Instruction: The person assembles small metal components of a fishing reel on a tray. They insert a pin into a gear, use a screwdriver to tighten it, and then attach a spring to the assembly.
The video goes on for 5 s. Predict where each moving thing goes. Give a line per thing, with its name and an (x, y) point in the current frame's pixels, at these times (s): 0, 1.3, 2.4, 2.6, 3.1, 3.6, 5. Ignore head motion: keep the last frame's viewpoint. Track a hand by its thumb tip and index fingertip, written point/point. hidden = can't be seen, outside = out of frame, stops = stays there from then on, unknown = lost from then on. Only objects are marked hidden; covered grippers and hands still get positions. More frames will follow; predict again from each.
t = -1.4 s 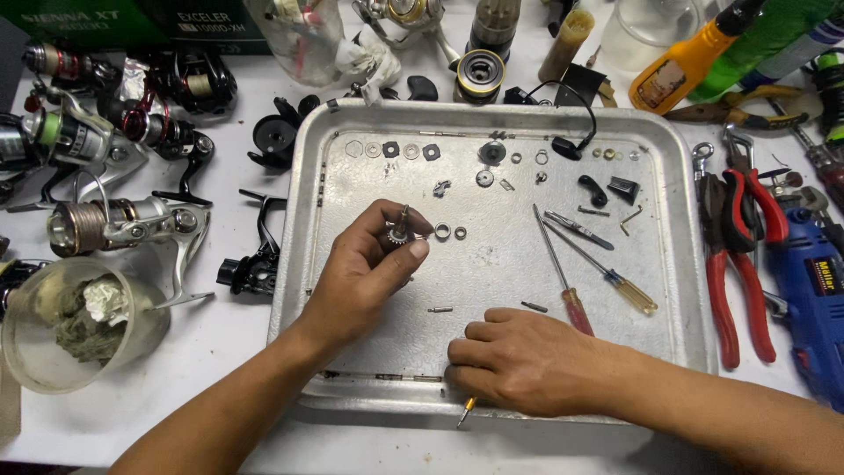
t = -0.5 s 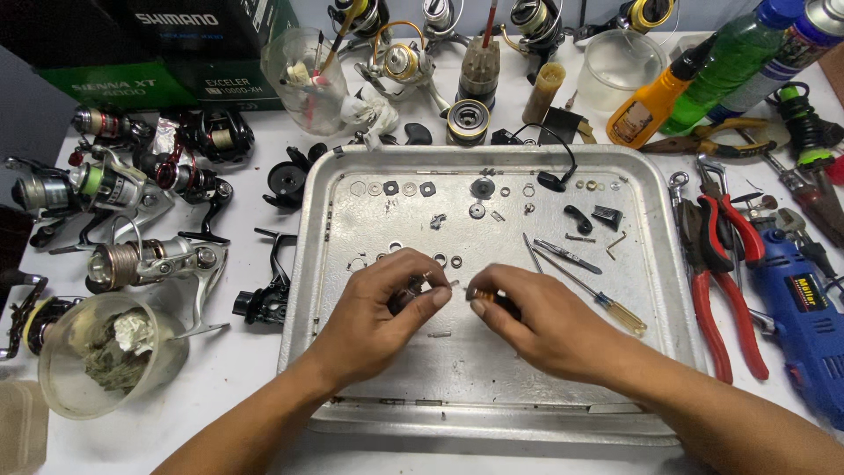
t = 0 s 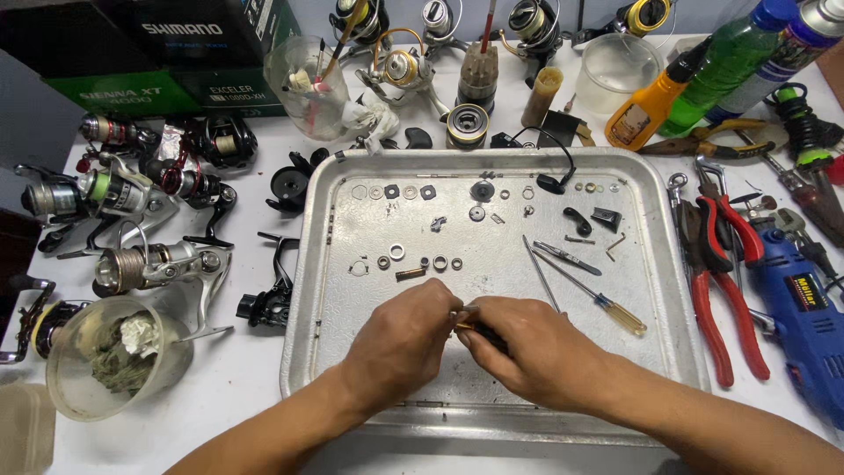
small metal gear on a brass shaft: hidden (440, 332) (445, 328) (446, 328) (442, 316) (451, 336) (457, 356)
black and orange screwdriver: (491, 336) (518, 332) (492, 348) (520, 328) (550, 322) (576, 356) (575, 373)
small metal screwdriver bit: hidden (471, 328) (470, 320) (470, 319) (478, 319) (482, 339) (476, 362)
left hand: (453, 312)/(452, 320) (463, 338)/(450, 337) (461, 344)/(462, 354) (475, 348)/(471, 318) (440, 326)/(445, 299) (458, 346)/(452, 317) (466, 371)/(447, 336)
right hand: (464, 338)/(473, 339) (496, 347)/(492, 333) (483, 349)/(499, 375) (498, 350)/(497, 329) (544, 336)/(509, 313) (557, 375)/(537, 352) (561, 387)/(546, 370)

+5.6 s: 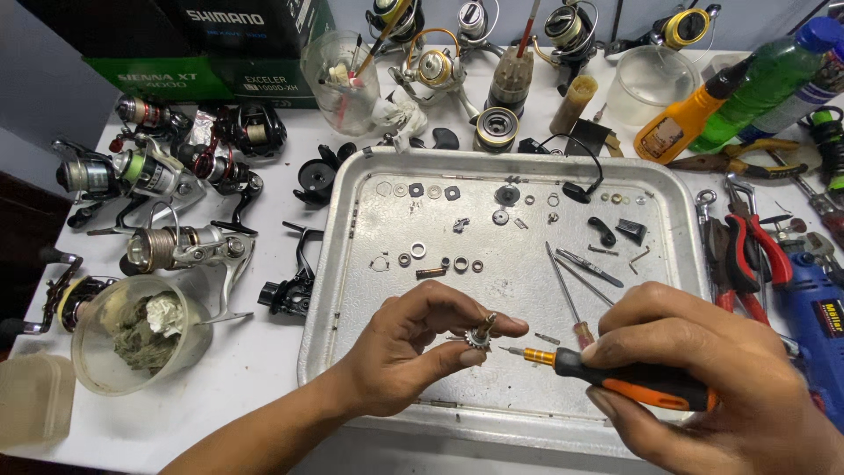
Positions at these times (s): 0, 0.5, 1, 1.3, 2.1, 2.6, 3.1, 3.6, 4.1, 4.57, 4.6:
black and orange screwdriver: (620, 376) (616, 369) (610, 377) (609, 391) (597, 384) (600, 392) (598, 395) (590, 406) (599, 361) (587, 321) (587, 320)
small metal screwdriver bit: (513, 350) (516, 328) (500, 345) (498, 358) (498, 346) (501, 350) (502, 351) (501, 351) (505, 350) (503, 341) (503, 340)
left hand: (481, 353)/(485, 325) (451, 330)/(484, 323) (460, 348)/(484, 334) (452, 346)/(492, 343) (474, 358)/(479, 329) (470, 355)/(475, 328) (477, 362)/(482, 330) (478, 360)/(477, 327) (485, 363)/(484, 335) (479, 361)/(481, 333) (479, 360)/(481, 332)
right hand: (592, 392)/(590, 352) (581, 394)/(581, 347) (583, 390)/(583, 353) (582, 405)/(575, 373) (568, 391)/(562, 366) (573, 398)/(570, 373) (570, 399)/(569, 375) (558, 409)/(562, 384) (576, 381)/(564, 348) (577, 341)/(568, 319) (577, 340)/(568, 317)

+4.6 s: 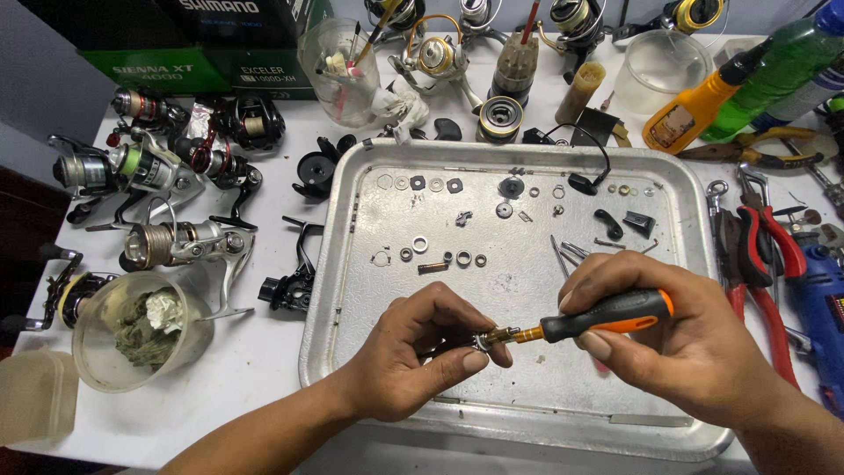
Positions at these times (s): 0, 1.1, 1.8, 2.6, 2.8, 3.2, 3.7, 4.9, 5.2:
small metal gear on a brass shaft: (483, 342) (482, 343) (480, 341) (475, 343) (474, 340) (472, 342) (469, 323) (466, 315) (458, 313)
black and orange screwdriver: (593, 318) (589, 320) (572, 303) (558, 308) (573, 318) (593, 370) (583, 356) (563, 348) (547, 346)
small metal screwdriver bit: (506, 338) (507, 340) (504, 338) (501, 341) (503, 340) (502, 360) (495, 335) (485, 321) (479, 319)
left hand: (481, 359)/(483, 330) (486, 360)/(485, 332) (490, 354)/(487, 334) (479, 358)/(484, 339) (479, 358)/(481, 333) (476, 355)/(483, 334) (472, 340)/(469, 311) (464, 334)/(451, 310) (457, 330)/(452, 305)
right hand: (583, 339)/(574, 315) (582, 342)/(567, 324) (577, 314)/(553, 302) (564, 304)/(546, 302) (576, 324)/(564, 310) (582, 390)/(574, 364) (564, 366)/(559, 344) (549, 353)/(556, 335) (543, 357)/(548, 337)

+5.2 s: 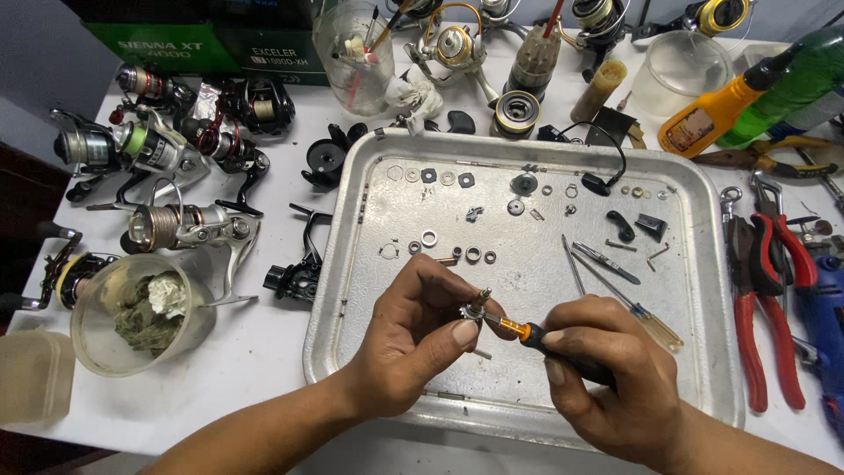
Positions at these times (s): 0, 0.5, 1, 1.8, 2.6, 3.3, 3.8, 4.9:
small metal gear on a brass shaft: (473, 311) (468, 320) (475, 348) (493, 388) (493, 372) (488, 371) (491, 371) (478, 331)
black and orange screwdriver: (562, 348) (556, 358) (600, 375) (603, 378) (588, 395) (569, 406) (547, 404) (560, 368)
small metal screwdriver bit: (492, 318) (486, 327) (518, 368) (520, 390) (513, 376) (510, 374) hidden (505, 336)
left hand: (472, 328)/(467, 303) (467, 329)/(466, 309) (470, 354)/(477, 336) (484, 396)/(512, 329) (485, 379)/(505, 339) (478, 373)/(499, 357) (484, 376)/(501, 360) (481, 341)/(493, 329)
right hand: (556, 359)/(563, 339) (548, 366)/(552, 347) (600, 388)/(593, 362) (574, 396)/(566, 377) (555, 406)/(559, 380) (545, 412)/(561, 379) (526, 414)/(528, 373) (539, 378)/(534, 345)

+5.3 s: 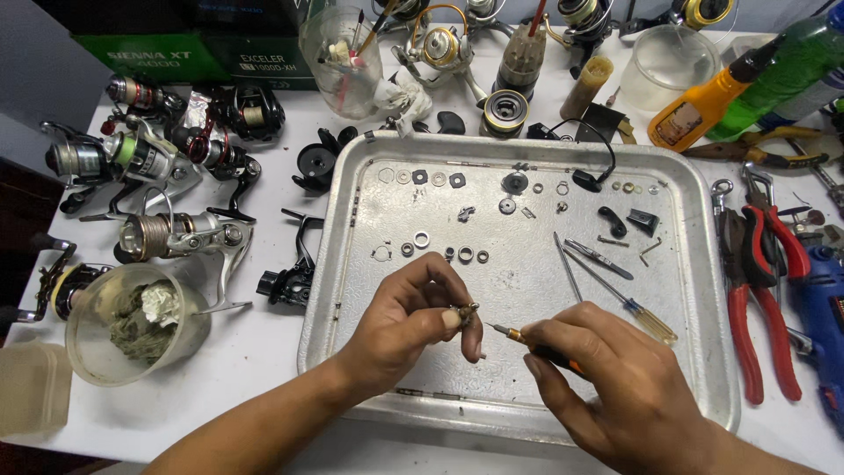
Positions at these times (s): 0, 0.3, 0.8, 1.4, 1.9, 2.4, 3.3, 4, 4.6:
small metal gear on a brass shaft: (463, 314) (465, 321) (466, 331) (464, 329) (466, 339) (468, 341) (470, 341) (463, 297) (486, 301)
black and orange screwdriver: (551, 352) (545, 348) (550, 357) (549, 341) (550, 342) (548, 337) (533, 344) (546, 323) (548, 332)
small metal screwdriver bit: (498, 329) (485, 326) (487, 335) (482, 333) (485, 340) (487, 342) (489, 347) (503, 303) hidden
left hand: (461, 317)/(464, 308) (455, 327)/(459, 311) (457, 334)/(461, 320) (454, 334)/(459, 317) (456, 341)/(462, 324) (457, 344)/(464, 330) (454, 343)/(467, 328) (466, 310)/(468, 279) (486, 320)/(483, 280)
right hand: (529, 359)/(527, 334) (518, 354)/(511, 328) (524, 363)/(512, 334) (518, 352)/(507, 334) (522, 351)/(512, 340) (521, 345)/(507, 339) (508, 358)/(496, 340) (524, 327)/(520, 310) (500, 315)/(499, 288)

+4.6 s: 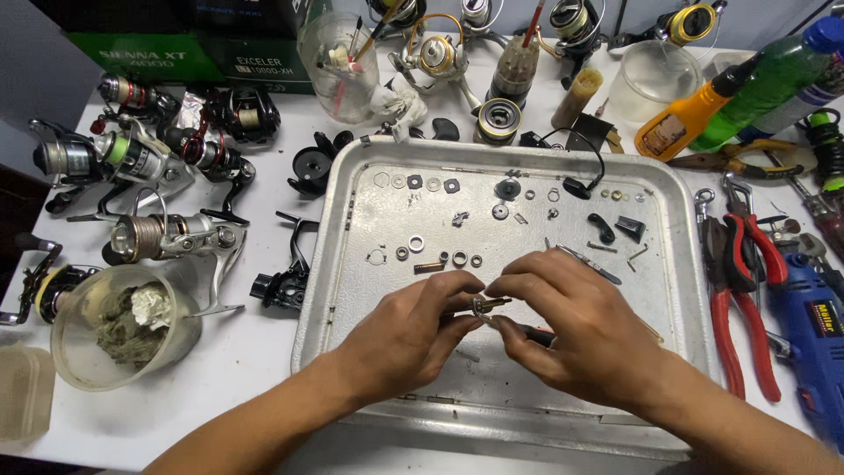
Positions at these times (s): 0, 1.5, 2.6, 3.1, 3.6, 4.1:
small metal gear on a brass shaft: (480, 306) (485, 321) stops
left hand: (480, 325)/(477, 285) (484, 338)/(483, 301) (486, 344)/(485, 305) stops
right hand: (494, 320)/(492, 293) (498, 325)/(500, 309) (503, 328)/(501, 316) stops

